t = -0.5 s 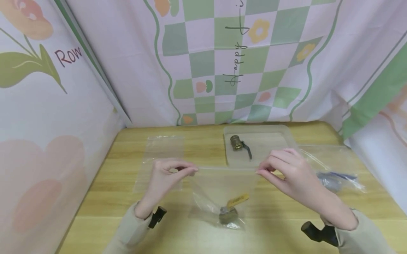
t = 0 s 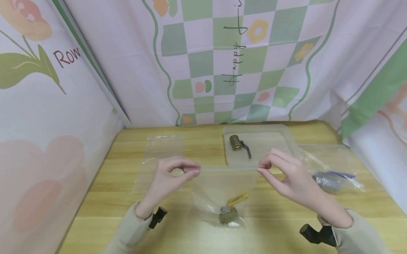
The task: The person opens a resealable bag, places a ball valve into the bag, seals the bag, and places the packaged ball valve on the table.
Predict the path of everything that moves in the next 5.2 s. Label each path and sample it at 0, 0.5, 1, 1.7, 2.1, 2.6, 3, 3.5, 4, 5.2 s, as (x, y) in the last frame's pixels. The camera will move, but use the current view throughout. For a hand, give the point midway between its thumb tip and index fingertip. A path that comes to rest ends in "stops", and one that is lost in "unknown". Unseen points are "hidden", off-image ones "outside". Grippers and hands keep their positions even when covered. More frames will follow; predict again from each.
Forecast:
clear resealable bag containing a valve: (223, 196) (221, 198) (220, 199) (220, 199) (219, 200) (217, 200) (217, 200) (215, 200) stops
ball valve with yellow handle: (229, 213) (228, 212) (228, 214) (228, 215) (227, 216) (225, 215) (225, 214) (222, 214) stops
left hand: (207, 171) (212, 173) (212, 172) (216, 172) (221, 176) (222, 176) (222, 175) (213, 173) (207, 168) (215, 168)
right hand: (267, 170) (259, 173) (252, 175) (248, 176) (240, 176) (235, 178) (234, 175) (243, 173) (252, 171) (242, 199)

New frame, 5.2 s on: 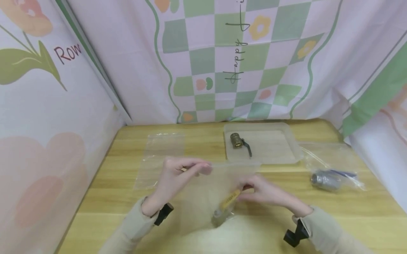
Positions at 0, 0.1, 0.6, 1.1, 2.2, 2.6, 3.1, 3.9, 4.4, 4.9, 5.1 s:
clear resealable bag containing a valve: (215, 195) (215, 195) (220, 188) (245, 187) (295, 187) (297, 189) (295, 188) (292, 189) (292, 189) (287, 186) (287, 186)
ball valve with yellow handle: (221, 214) (221, 214) (227, 214) (257, 218) (315, 218) (315, 218) (310, 214) (307, 212) (309, 212) (302, 209) (302, 209)
left hand: (216, 166) (212, 163) (210, 155) (235, 151) (281, 149) (279, 150) (276, 147) (273, 149) (272, 150) (267, 141) (261, 141)
right hand: (243, 196) (242, 197) (251, 197) (280, 198) (332, 191) (327, 190) (322, 189) (324, 195) (326, 195) (316, 186) (303, 183)

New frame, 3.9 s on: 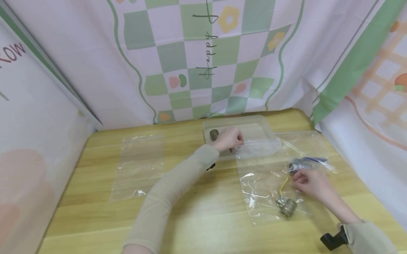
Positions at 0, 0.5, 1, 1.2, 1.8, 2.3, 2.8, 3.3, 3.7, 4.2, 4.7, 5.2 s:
empty clear resealable bag: (139, 167) (139, 167) (139, 167) (139, 167) (139, 167) (139, 167) (139, 167) (139, 167) (139, 163) (137, 162) (137, 161) (148, 164)
left hand: (251, 144) (250, 144) (246, 136) (240, 137) (204, 137) (166, 142) (140, 143) (130, 141) (132, 148) (132, 146) (131, 141) (137, 136)
right hand: (301, 183) (303, 183) (293, 176) (281, 174) (235, 173) (207, 178) (187, 180) (173, 179) (169, 177) (166, 179) (165, 180) (182, 180)

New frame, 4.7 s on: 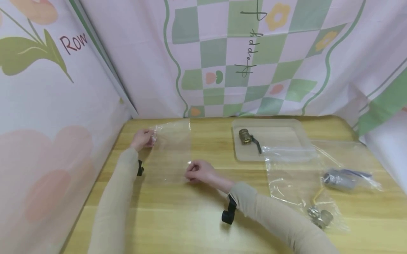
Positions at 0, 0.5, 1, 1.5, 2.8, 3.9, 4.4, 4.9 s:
empty clear resealable bag: (170, 152) (180, 156) (199, 162) (211, 176) (229, 191) (231, 196) (231, 197) (231, 200)
left hand: (163, 132) (170, 128) (187, 132) (197, 141) (220, 160) (223, 167) (226, 170) (228, 173)
right hand: (194, 173) (211, 176) (228, 183) (242, 175) (261, 159) (259, 168) (254, 170) (248, 170)

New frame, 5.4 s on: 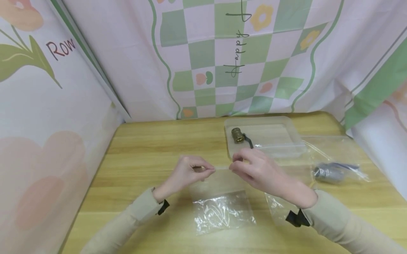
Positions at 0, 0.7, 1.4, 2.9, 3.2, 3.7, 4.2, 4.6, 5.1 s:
right hand: (239, 168) (240, 169) (240, 167) (242, 169) (243, 169) (242, 173) (247, 170) (247, 165) (249, 167)

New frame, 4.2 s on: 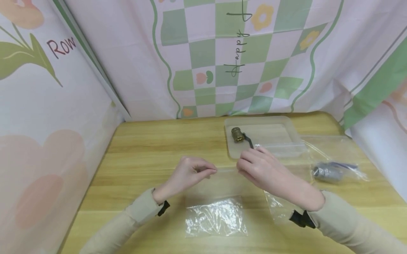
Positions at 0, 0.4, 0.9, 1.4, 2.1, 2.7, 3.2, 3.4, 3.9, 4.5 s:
empty clear resealable bag: (219, 200) (221, 199) (222, 198) (226, 196) (225, 195) (225, 195) (224, 194) (223, 192) (224, 194) (225, 196)
right hand: (247, 169) (248, 164) (249, 166) (255, 161) (248, 163) (251, 163) (251, 164) (246, 166) (247, 166) (244, 171)

